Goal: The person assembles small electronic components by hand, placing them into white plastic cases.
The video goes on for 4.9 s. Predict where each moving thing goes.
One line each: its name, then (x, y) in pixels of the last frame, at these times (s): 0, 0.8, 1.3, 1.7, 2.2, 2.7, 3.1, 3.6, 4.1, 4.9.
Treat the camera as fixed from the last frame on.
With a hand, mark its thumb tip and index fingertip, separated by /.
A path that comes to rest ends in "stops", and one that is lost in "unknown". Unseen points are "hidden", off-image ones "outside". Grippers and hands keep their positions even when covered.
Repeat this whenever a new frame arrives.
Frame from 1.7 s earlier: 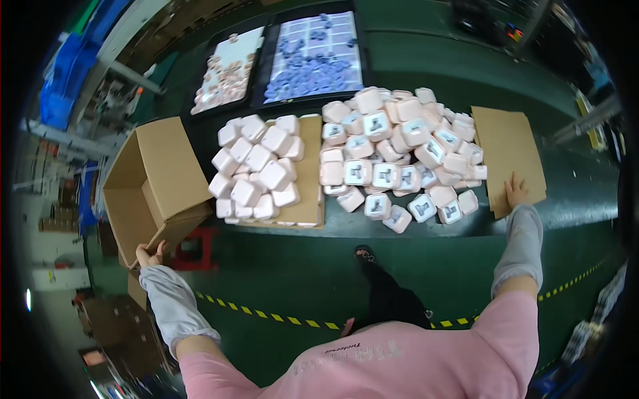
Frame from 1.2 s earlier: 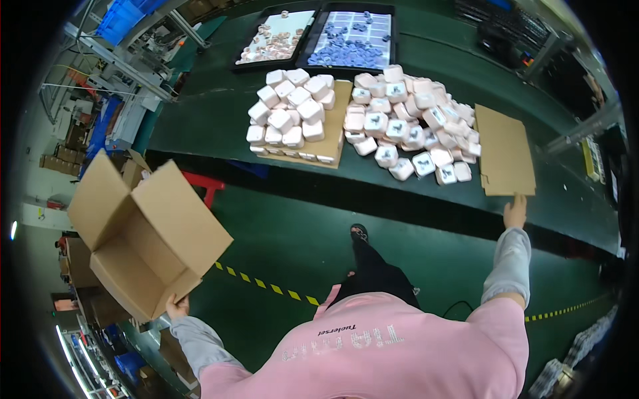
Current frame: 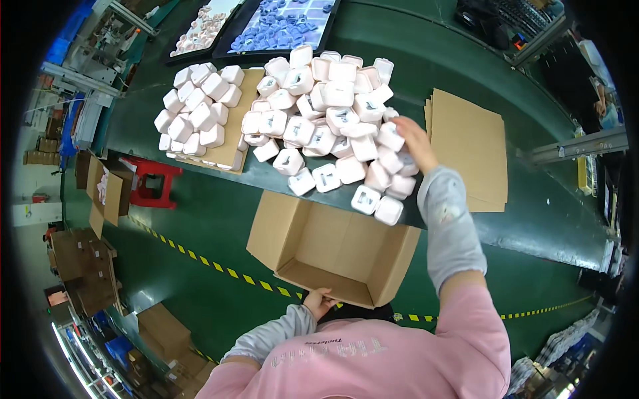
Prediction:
open cardboard box: (334, 249) (325, 241) (317, 253) (310, 247) (294, 238) (296, 238) (285, 230) (278, 230) (294, 238) (291, 236)
heap of open white cases: (334, 128) (329, 125) (309, 161) (292, 160) (304, 142) (293, 215) (286, 226) (286, 221) (296, 247) (296, 247)
left hand: (329, 289)/(332, 286) (313, 283)/(316, 280) (306, 281)/(310, 277) (297, 276)/(301, 272) (285, 276)/(287, 272) (284, 273)/(286, 269) (278, 269)/(278, 263) (270, 268)/(273, 264) (280, 280)/(280, 275) (283, 273)/(283, 269)
right hand: (398, 129)/(391, 124) (354, 86)/(362, 72) (330, 208)/(344, 178) (384, 142)/(392, 128) (307, 145)/(322, 126) (291, 218)/(301, 202) (263, 98)/(274, 68) (272, 214)/(262, 185) (356, 69)/(375, 57) (278, 86)/(283, 63)

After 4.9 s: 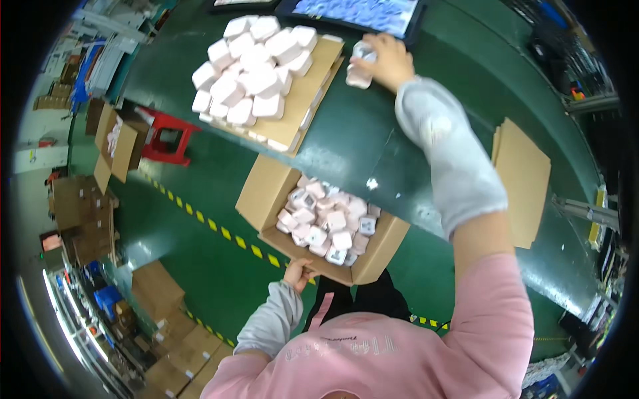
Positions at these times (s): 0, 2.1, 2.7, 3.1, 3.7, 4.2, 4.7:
open cardboard box: (321, 221) (266, 215) stops
white hinged plastic case: (460, 303) (460, 303) (463, 266) (412, 270) (276, 271) hidden hidden
left hand: (309, 261)/(309, 257) (370, 296)/(372, 290) (369, 286)/(370, 278) (372, 318)/(369, 310) (308, 346)/(308, 344) (267, 295)/(268, 292) (246, 266)/(247, 264)
right hand: (357, 64)/(366, 39) (440, 302)/(443, 297) (456, 270)/(460, 267) (411, 279)/(412, 269) (290, 281)/(290, 263) (372, 260)/(373, 251) (378, 224)/(380, 221)

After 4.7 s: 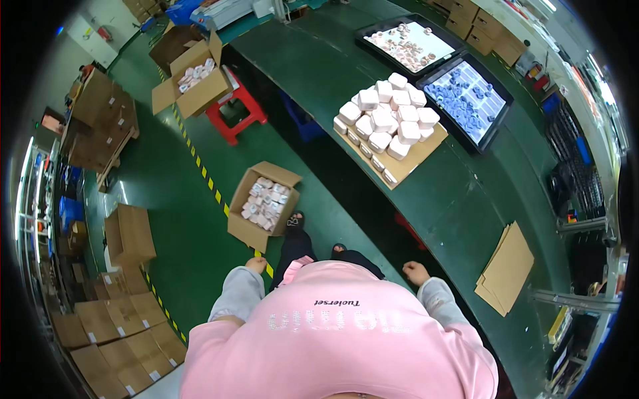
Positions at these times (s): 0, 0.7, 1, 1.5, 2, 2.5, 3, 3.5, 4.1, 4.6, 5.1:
white hinged plastic case: hidden (371, 105) (384, 63) (441, 43) (419, 51) (432, 42) (447, 64) (452, 87) (466, 181) (478, 102) (478, 102)
white hinged plastic case: hidden hidden hidden hidden (430, 112) (430, 112) (430, 112) (427, 123) (424, 134) (441, 129) (431, 121)
small blue insert: hidden hidden hidden hidden hidden (422, 104) (429, 115) (433, 114) hidden hidden hidden
left hand: (268, 261)/(266, 260) (319, 118)/(322, 112) (377, 94)/(386, 95) (422, 90)/(431, 89) (398, 104)/(419, 103) (412, 89)/(430, 87) (422, 121)/(427, 109) (423, 113)/(429, 105) (425, 123)/(437, 121) (434, 122)/(456, 114) (423, 109)/(448, 110)
right hand: (403, 269)/(403, 267) (376, 138)/(399, 129) (379, 120)/(398, 104) (424, 102)/(438, 106) (397, 108)/(425, 113) (428, 111)/(432, 108) (431, 113)/(441, 117) (456, 136)/(439, 128) (452, 201)/(463, 209) (451, 127)/(451, 130) (424, 123)/(445, 119)

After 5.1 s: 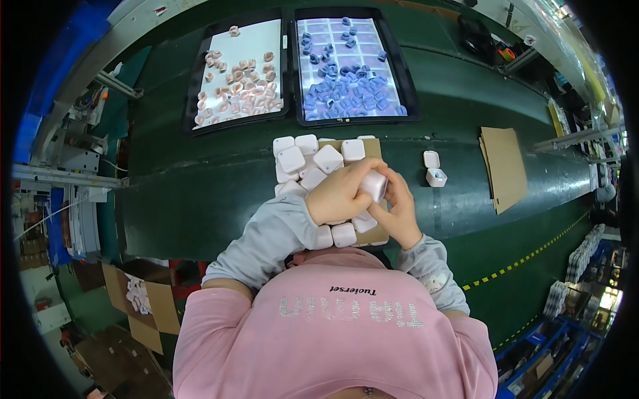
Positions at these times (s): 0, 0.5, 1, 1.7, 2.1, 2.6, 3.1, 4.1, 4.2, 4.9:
white hinged plastic case: (372, 186) (389, 184) (394, 202) (430, 164) stops
white hinged plastic case: (327, 159) (327, 159) (327, 159) (337, 163) (388, 165) (379, 187) (390, 179) (428, 186) stops
white hinged plastic case: (352, 150) (352, 150) (352, 150) (352, 150) (352, 150) (352, 150) (352, 150) (352, 150) (352, 150) (396, 168)
small blue insert: hidden (380, 189) (392, 207) hidden hidden hidden hidden hidden hidden hidden
left hand: (358, 191)/(382, 161) (368, 192)/(376, 178) (379, 215)/(380, 204) (334, 171)/(334, 148) (367, 188)/(395, 168) (373, 196)/(386, 171) (379, 196)/(384, 176) (357, 137)/(354, 115) (356, 144)/(356, 121) (386, 185)/(398, 148)
right hand: (372, 200)/(383, 166) (388, 182)/(380, 159) (406, 188)/(387, 176) (407, 185)/(415, 180) (402, 159)/(382, 148) (375, 191)/(386, 164) (412, 171)/(392, 153) (432, 190)/(428, 188) (430, 191)/(428, 189) (398, 173)/(404, 149)

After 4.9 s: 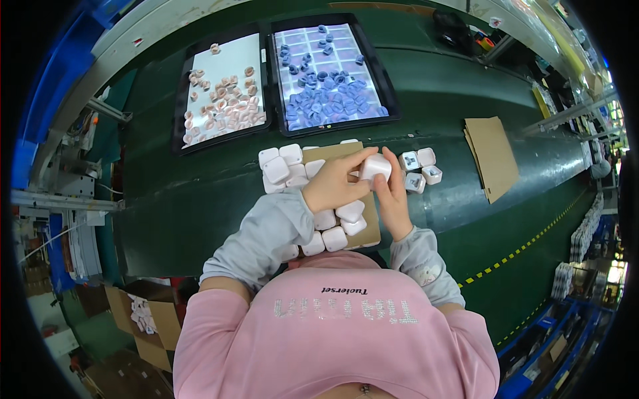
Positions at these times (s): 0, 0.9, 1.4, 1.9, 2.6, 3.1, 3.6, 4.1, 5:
white hinged plastic case: (375, 169) (380, 183) (388, 189) (433, 170) (429, 159) stops
white hinged plastic case: (328, 194) (328, 194) (328, 194) (328, 194) (359, 180) (380, 167) (368, 173) (384, 184) (426, 169)
small blue insert: hidden (373, 186) (381, 201) hidden hidden hidden hidden hidden hidden
small blue insert: hidden hidden hidden hidden hidden hidden hidden (387, 183) (344, 122)
left hand: (368, 186)/(377, 149) (366, 195)/(366, 180) (373, 213)/(365, 200) (332, 137)/(328, 126) (361, 183)/(360, 172) (375, 165)/(381, 144) (367, 185)/(368, 151) (347, 185)/(369, 161) (350, 135)/(340, 127)
right hand: (379, 174)/(385, 149) (388, 179)/(376, 161) (394, 174)/(379, 174) (441, 170)/(442, 169) (368, 182)/(367, 171) (398, 165)/(393, 147) (367, 181)/(378, 153) (405, 178)/(390, 159) (437, 161)/(432, 158)

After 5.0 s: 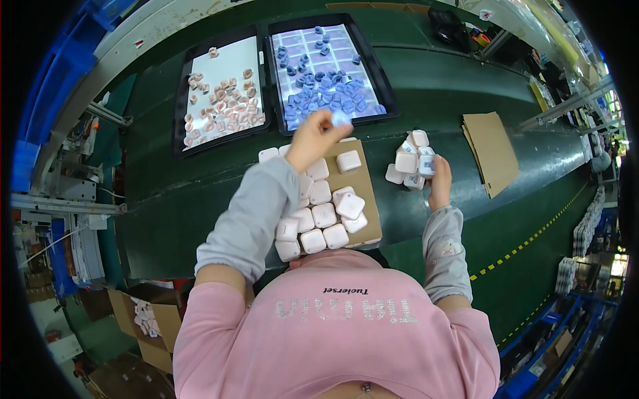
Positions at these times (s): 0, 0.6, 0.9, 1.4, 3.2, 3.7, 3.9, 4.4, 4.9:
white hinged plastic case: (348, 161) (380, 163) (369, 165) (371, 191) (392, 187) (400, 195) (401, 189) (402, 178) (459, 156)
small blue insert: hidden hidden hidden hidden (377, 201) (387, 198) (390, 197) (391, 188) (318, 97)
left hand: (347, 131)/(337, 124) (367, 175)/(381, 153) (366, 187)/(373, 146) (363, 201)/(376, 165) (369, 204)/(370, 192) (379, 214)/(374, 204) (379, 212)/(375, 203) (380, 208)/(375, 198) (324, 100)/(317, 100)
right hand: (435, 156)/(430, 154) (398, 159)/(379, 158) (387, 163)/(377, 148) (372, 192)/(379, 170) (378, 181)/(375, 178) (385, 179)/(378, 180) (385, 180)/(378, 181) (381, 175)/(373, 179) (459, 155)/(458, 157)

